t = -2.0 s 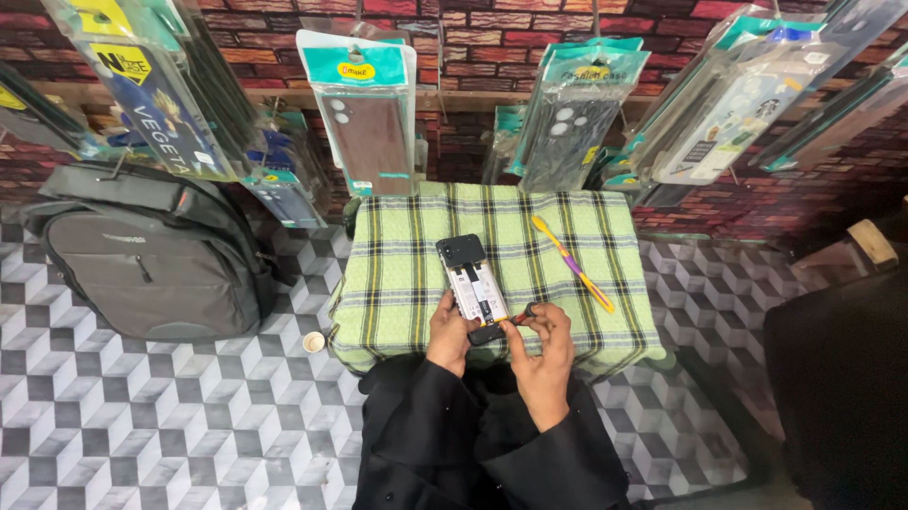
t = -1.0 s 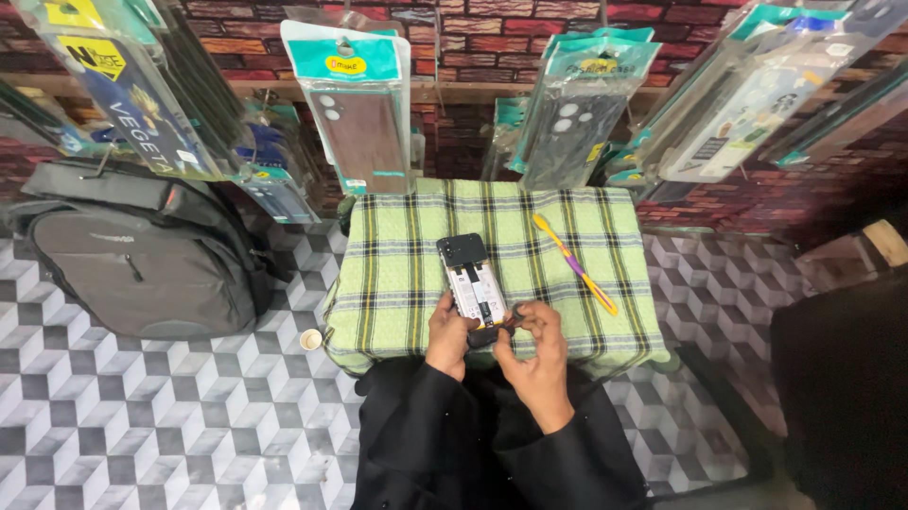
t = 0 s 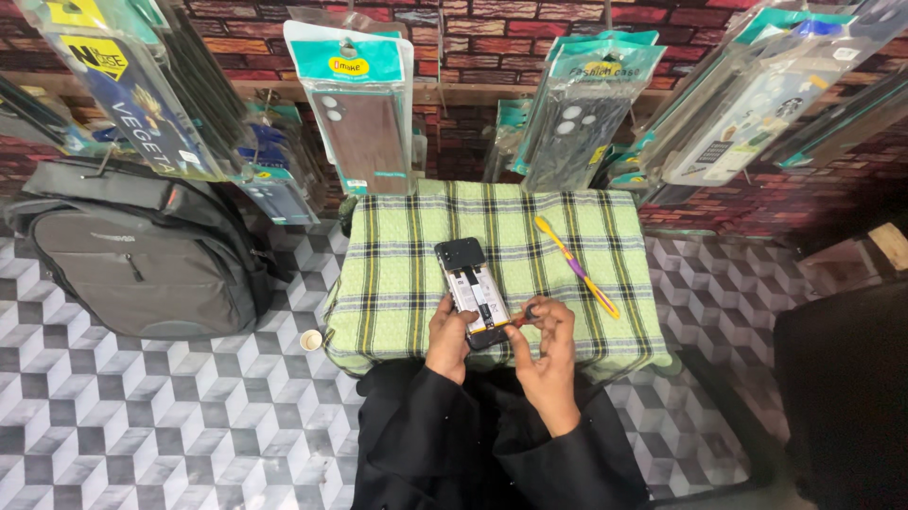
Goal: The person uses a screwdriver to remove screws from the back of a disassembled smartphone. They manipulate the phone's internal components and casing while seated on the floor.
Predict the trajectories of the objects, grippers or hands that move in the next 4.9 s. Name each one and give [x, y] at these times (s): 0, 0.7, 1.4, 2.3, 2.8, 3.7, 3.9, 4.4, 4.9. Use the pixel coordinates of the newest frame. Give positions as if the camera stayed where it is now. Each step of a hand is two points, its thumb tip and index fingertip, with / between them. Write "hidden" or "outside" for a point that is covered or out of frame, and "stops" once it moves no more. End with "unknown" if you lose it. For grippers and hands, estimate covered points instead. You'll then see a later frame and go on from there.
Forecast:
opened black smartphone: [474, 292] [473, 292] [473, 291] [464, 277] [464, 302] [430, 282] [419, 285] [404, 292] [436, 291]
black and red screwdriver: [522, 315] [522, 324] [527, 315] [528, 315] [533, 314] [536, 295] [504, 290] [492, 275] [549, 259]
small black phone speaker cover: [487, 339] [487, 338] [490, 336] hidden hidden [484, 296] [464, 300] [436, 329] [456, 338]
left hand: [475, 310]/[468, 281] [474, 311]/[468, 282] [473, 312]/[468, 284] [473, 301]/[461, 280] [467, 310]/[460, 298] [435, 294]/[418, 280] [414, 294]/[404, 276] [394, 293]/[392, 280] [439, 294]/[436, 278]
right hand: [510, 329]/[535, 308] [518, 334]/[543, 313] [514, 329]/[543, 309] [527, 325]/[558, 311] [531, 324]/[561, 309] [521, 309]/[505, 300] [481, 309]/[485, 299] [474, 305]/[484, 292] [532, 267]/[531, 264]

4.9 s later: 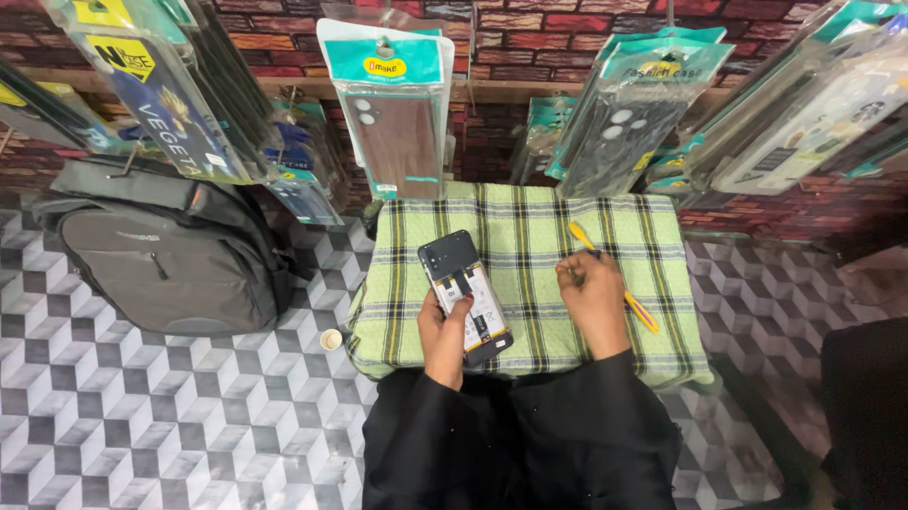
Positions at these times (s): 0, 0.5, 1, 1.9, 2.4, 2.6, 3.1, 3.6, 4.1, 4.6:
opened black smartphone: [465, 296] [504, 291] [501, 286] [495, 265] [481, 261] [483, 259] [507, 271] [516, 271] [522, 280] [511, 277]
black and red screwdriver: [583, 265] [596, 278] [578, 274] [570, 291] [584, 289] [579, 295] [573, 281] [567, 276] [612, 234] [564, 243]
small black phone speaker cover: [488, 348] [511, 346] [513, 342] [526, 309] [559, 317] [559, 325] [546, 314] stops
left hand: [468, 300]/[465, 283] [457, 267]/[499, 268] [450, 264]/[496, 263] [452, 255]/[481, 242] [444, 253]/[468, 241] [449, 254]/[471, 244] [482, 254]/[500, 260] [518, 264]/[517, 257] [515, 261]/[517, 266] [489, 254]/[505, 264]
right hand: [565, 273]/[564, 270] [579, 285]/[613, 241] [568, 285]/[569, 257] [547, 301]/[546, 276] [567, 294]/[560, 282] [554, 303]/[549, 289] [547, 268]/[550, 248] [543, 264]/[552, 246] [588, 234]/[649, 227] [531, 253]/[587, 239]

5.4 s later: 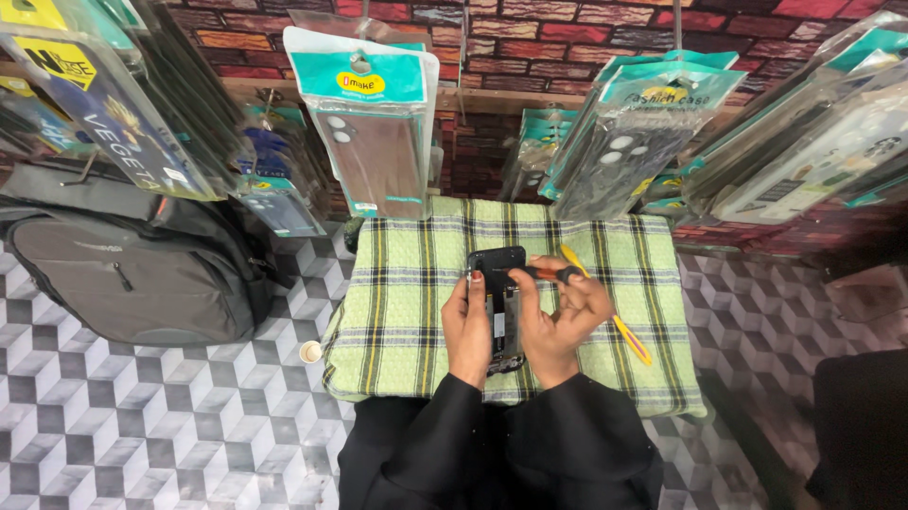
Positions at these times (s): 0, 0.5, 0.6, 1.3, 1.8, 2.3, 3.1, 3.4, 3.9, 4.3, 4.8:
black and red screwdriver: [546, 273] [534, 269] [534, 267] [536, 266] [535, 268] [537, 266] [534, 263] [545, 259] [570, 257] stops
left hand: [476, 276]/[496, 281] [471, 276]/[485, 277] [477, 279]/[486, 272] [485, 283]/[483, 277] [486, 282]/[480, 277] [485, 283]/[484, 279] [486, 285]/[484, 281] [492, 280]/[493, 275] [503, 282]/[495, 277] stops
right hand: [521, 275]/[570, 276] [512, 278]/[558, 270] [518, 279]/[555, 267] [516, 280]/[558, 261] [527, 278]/[569, 267] [528, 275]/[573, 267] [515, 278]/[572, 257] [534, 273]/[586, 253] [554, 267]/[611, 258] stops

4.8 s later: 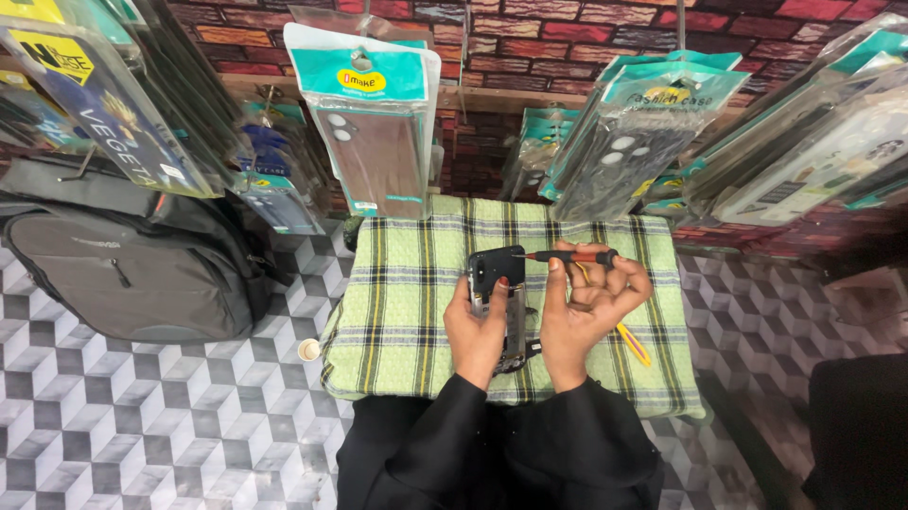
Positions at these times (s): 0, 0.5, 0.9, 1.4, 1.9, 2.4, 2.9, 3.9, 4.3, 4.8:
opened black smartphone: [502, 295] [507, 289] [507, 289] [507, 289] [508, 288] [503, 290] [506, 293] [509, 297] [513, 281] [528, 283]
black and red screwdriver: [570, 256] [583, 276] [588, 263] [592, 268] [592, 265] [584, 257] [578, 259] [589, 248] stops
left hand: [504, 281]/[495, 274] [519, 289]/[504, 289] [519, 290]/[502, 287] [519, 291]/[501, 287] [522, 291]/[501, 288] [515, 289]/[499, 283] [516, 288]/[504, 289] [516, 286]/[501, 272] [520, 290]/[508, 281] [530, 297]/[520, 295]
right hand: [552, 264]/[611, 257] [557, 267]/[622, 280] [552, 265]/[628, 258] [560, 265]/[635, 267] [556, 265]/[630, 268] [550, 265]/[629, 253] [543, 269]/[616, 256] [565, 266]/[544, 251] [533, 269]/[539, 260] [545, 269]/[549, 260]

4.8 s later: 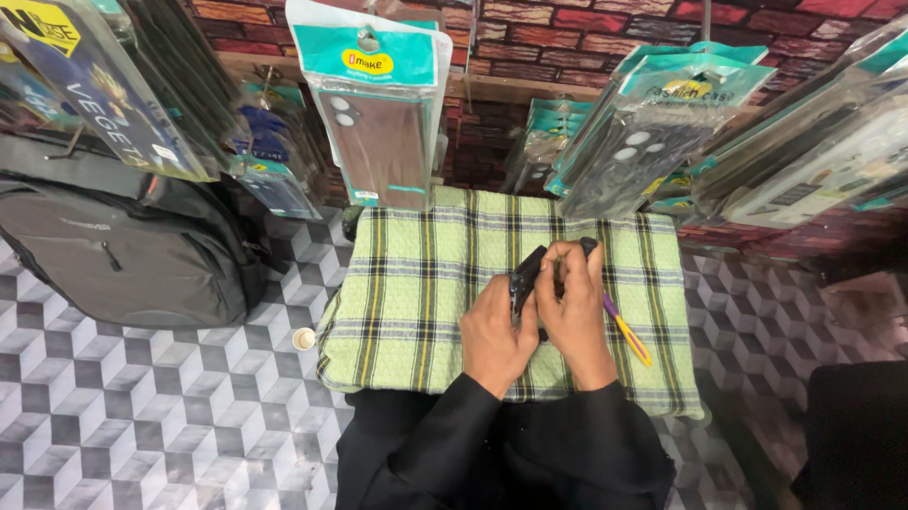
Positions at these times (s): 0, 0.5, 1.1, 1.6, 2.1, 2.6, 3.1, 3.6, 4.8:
black and red screwdriver: [585, 248] [590, 247] [584, 247] [589, 247] [599, 252] [577, 274] [590, 275] [578, 282] [595, 267]
left hand: [529, 294]/[518, 291] [533, 296]/[518, 289] [525, 288]/[515, 281] [533, 291]/[519, 282] [534, 295]/[520, 273] [523, 281]/[509, 274] [525, 276]/[513, 270] [514, 268]/[510, 262] [510, 266]/[506, 261]
right hand: [545, 266]/[550, 257] [547, 268]/[553, 258] [540, 261]/[544, 255] [550, 266]/[551, 257] [554, 268]/[562, 259] [567, 271]/[581, 232] [578, 270]/[636, 270] [555, 276]/[610, 280] [560, 266]/[650, 266]

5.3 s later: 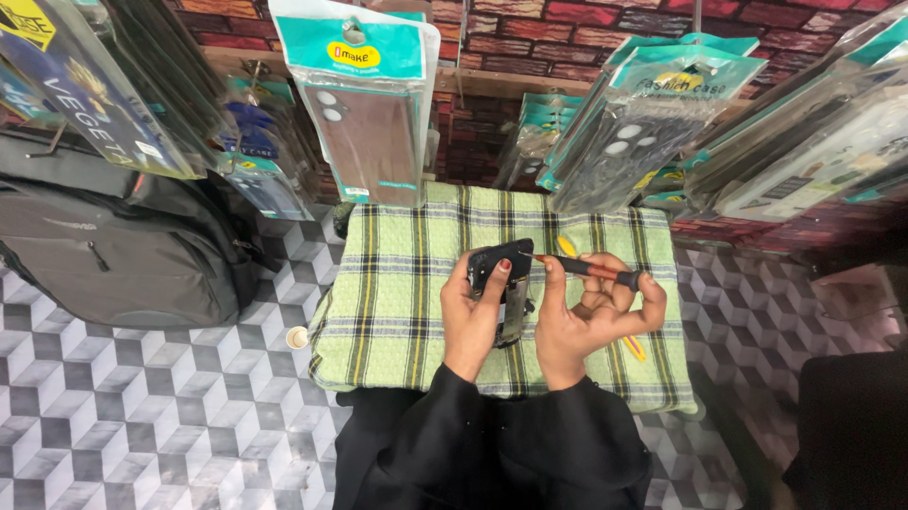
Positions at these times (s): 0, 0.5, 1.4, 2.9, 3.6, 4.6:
black and red screwdriver: [589, 269] [588, 271] [573, 281] [563, 257] [569, 259] [576, 260]
left hand: [506, 262]/[504, 257] [504, 263]/[502, 259] [505, 263]/[504, 261] [488, 261]/[486, 257] stops
right hand: [549, 262]/[643, 273] [548, 264]/[638, 276] [535, 270]/[617, 293] [531, 259]/[608, 261] [541, 260]/[615, 263] [552, 254]/[624, 264]

